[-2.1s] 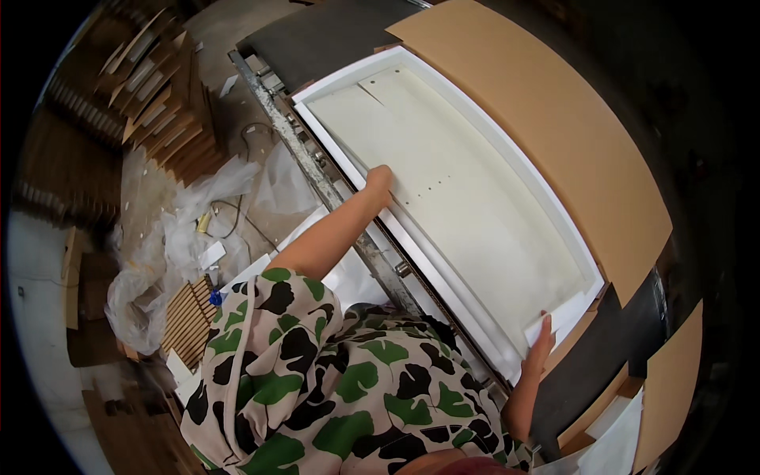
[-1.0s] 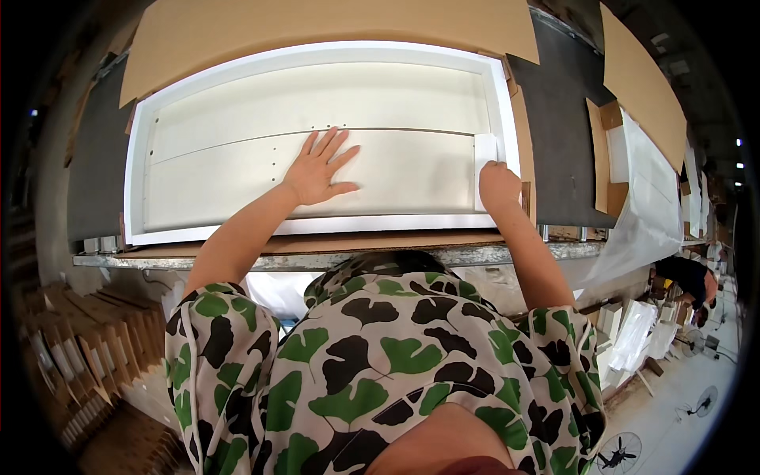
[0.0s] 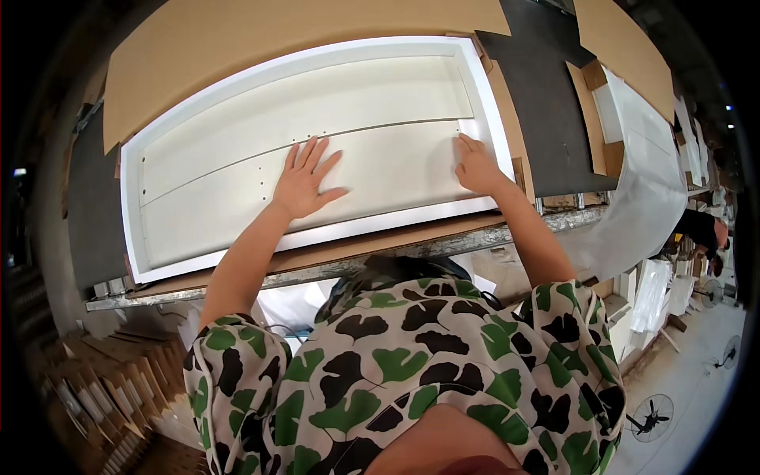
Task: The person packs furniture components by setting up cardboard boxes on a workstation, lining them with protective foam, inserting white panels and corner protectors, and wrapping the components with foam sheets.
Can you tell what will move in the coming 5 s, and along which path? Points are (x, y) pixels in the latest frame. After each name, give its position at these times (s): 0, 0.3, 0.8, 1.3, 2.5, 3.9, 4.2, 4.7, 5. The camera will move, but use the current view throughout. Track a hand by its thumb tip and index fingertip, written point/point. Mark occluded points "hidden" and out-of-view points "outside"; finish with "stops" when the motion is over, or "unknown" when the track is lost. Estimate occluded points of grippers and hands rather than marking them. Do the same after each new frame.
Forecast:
small white foam block: (474, 148) (553, 176) stops
large translucent foam sheet: hidden hidden hidden (426, 295) (426, 295) (426, 295) (426, 295) (426, 299) (435, 324)
crumpled translucent foam sheet: hidden hidden hidden hidden (415, 279) (494, 286) (486, 274) (484, 270) (478, 282)
left hand: (342, 186)/(339, 150) (337, 189)/(331, 154) (342, 313)/(333, 305) (445, 357)/(443, 356) (513, 311)/(509, 312) (482, 314)/(485, 313) (494, 295)/(484, 294) (504, 285)/(503, 288) (483, 278)/(478, 278)
right hand: (461, 164)/(458, 137) (460, 181)/(454, 157) (473, 234)/(474, 213) (483, 206)/(485, 193) (437, 256)/(430, 248) (505, 239)/(504, 238) (479, 220)/(475, 216) (451, 252)/(450, 251) (446, 259)/(445, 257)

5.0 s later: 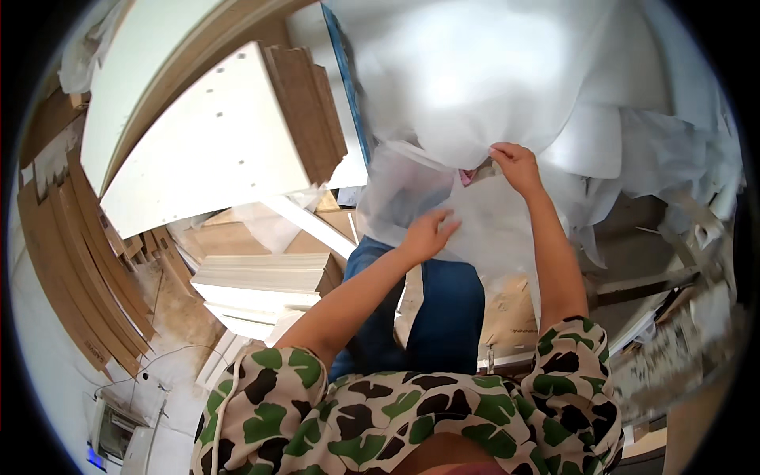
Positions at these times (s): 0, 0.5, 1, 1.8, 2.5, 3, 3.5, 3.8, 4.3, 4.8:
crumpled translucent foam sheet: (445, 214) (503, 281) (503, 281) hidden hidden hidden hidden hidden hidden hidden
left hand: (458, 227)/(451, 214) (526, 160)/(515, 145) (669, 360)/(647, 218) (386, 282)/(381, 258) (397, 244)/(505, 95) unknown
right hand: (495, 148)/(495, 147) (661, 215)/(646, 194) (652, 356)/(635, 340) unknown

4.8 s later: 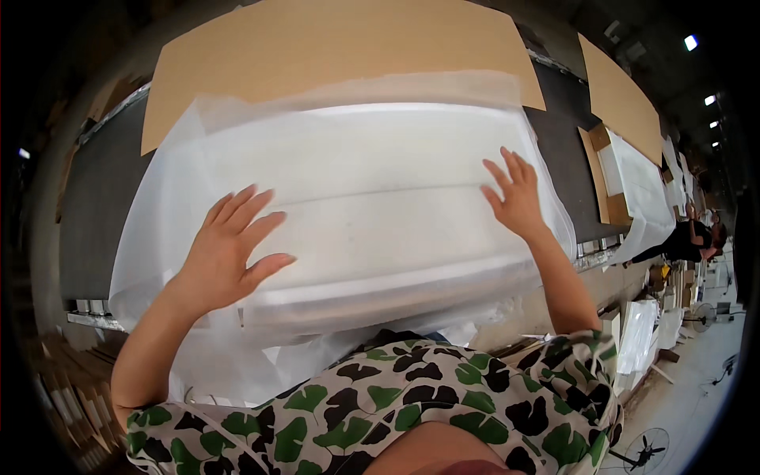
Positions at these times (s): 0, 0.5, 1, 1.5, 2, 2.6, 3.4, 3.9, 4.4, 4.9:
foam-lined cardboard box: (356, 154) (356, 154) (356, 154) (356, 154) (356, 154) (356, 154) (356, 154) (356, 154) (357, 157) (308, 182)
large translucent foam sheet: (350, 226) (328, 242) (322, 259) (350, 211) (384, 206) (384, 196) (370, 205) (331, 224) (323, 268) (269, 278)
left hand: (269, 236)/(268, 196) (193, 233)/(183, 222) (146, 302)/(146, 312) (174, 204)/(168, 199) (204, 185)/(180, 194) (198, 176)/(181, 200) (213, 187)/(194, 186) (233, 198)/(224, 195) (261, 381)/(242, 377) (281, 341)/(268, 333)
right hand: (494, 179)/(500, 154) (512, 219)/(522, 190) (567, 217)/(569, 214) (519, 157)/(517, 144) (497, 163)/(512, 157) (501, 155)/(504, 156) (503, 162)/(513, 155) (458, 173)/(457, 153) (429, 213)/(416, 188) (321, 230)/(305, 201)

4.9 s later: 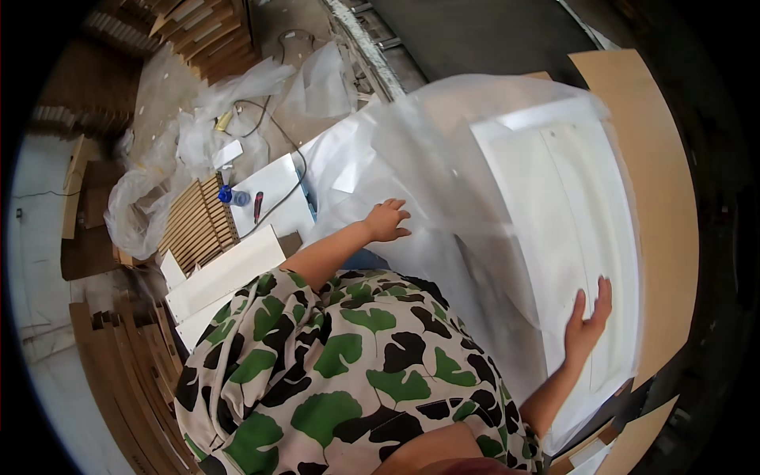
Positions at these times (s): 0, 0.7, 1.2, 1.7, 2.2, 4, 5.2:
foam-lined cardboard box: (576, 237) (585, 204) (583, 158) stops
large translucent foam sheet: (499, 226) (495, 185) (537, 152) stops
crumpled translucent foam sheet: hidden (330, 169) (330, 169) (348, 129) (372, 169) outside hidden
left hand: (403, 232)/(404, 215) (266, 215)/(262, 217) (288, 227)/(281, 230) (292, 156)/(291, 154) (277, 84)/(281, 81) outside unknown
right hand: (578, 289)/(598, 273) (468, 164)/(482, 126) (352, 121)/(358, 99) (376, 147)/(392, 143) (360, 168)/(372, 169) outside outside

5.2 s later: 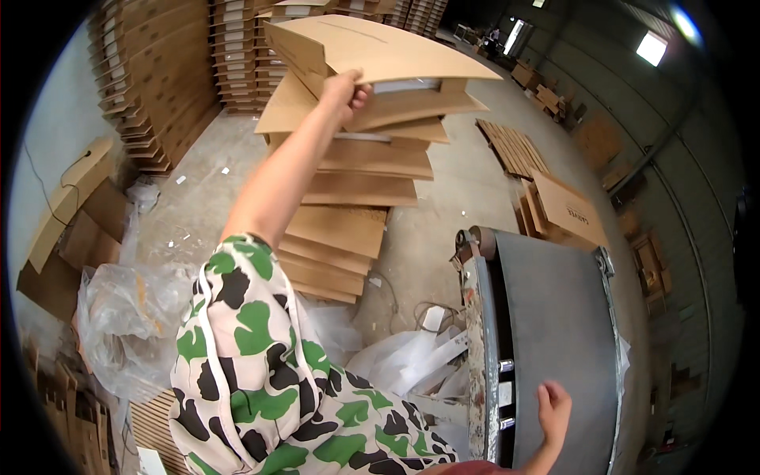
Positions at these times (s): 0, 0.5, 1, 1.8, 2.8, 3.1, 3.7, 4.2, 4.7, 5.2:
foam-lined cardboard box: (374, 57) (406, 129) (477, 183) (532, 399) (528, 413) (527, 425) (536, 421) (545, 428) hidden hidden
left hand: (360, 67)/(361, 75) (474, 248)/(471, 290) (398, 316)/(398, 336) (477, 386)/(475, 395) (521, 421)/(524, 407) (582, 396)/(594, 399) (600, 380)/(610, 369) (590, 394)/(590, 390) outside outside
right hand: (543, 387)/(542, 382) (532, 225)/(491, 223) (521, 254)/(510, 239) outside outside outside outside outside outside outside

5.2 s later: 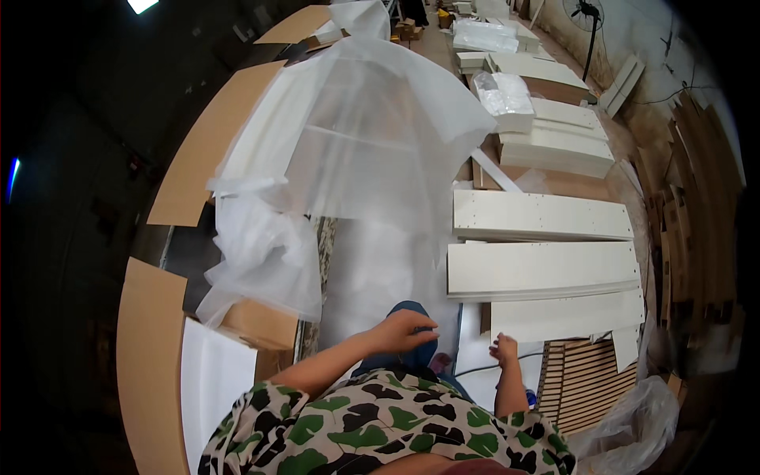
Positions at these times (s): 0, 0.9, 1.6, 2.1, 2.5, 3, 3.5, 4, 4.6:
long white panels with holes: (544, 267) (541, 266) (539, 262) (534, 230) (536, 227) (540, 255) (571, 330) (557, 217) (251, 336)
left hand: (432, 334)/(433, 325) (464, 270)/(465, 257) (491, 240)/(476, 240) (488, 209)/(479, 205) (479, 218)/(473, 213) (500, 244)/(486, 246) (558, 307)/(555, 331) (530, 236)/(532, 254) (184, 359)/(195, 332)
right hand: (499, 329)/(497, 332) (489, 302)/(486, 309) (519, 281)/(516, 282) (515, 246)/(511, 250) (509, 244)/(500, 251) (543, 275)/(529, 279) (579, 376)/(566, 382) (583, 329)/(572, 332) (401, 292)/(407, 275)

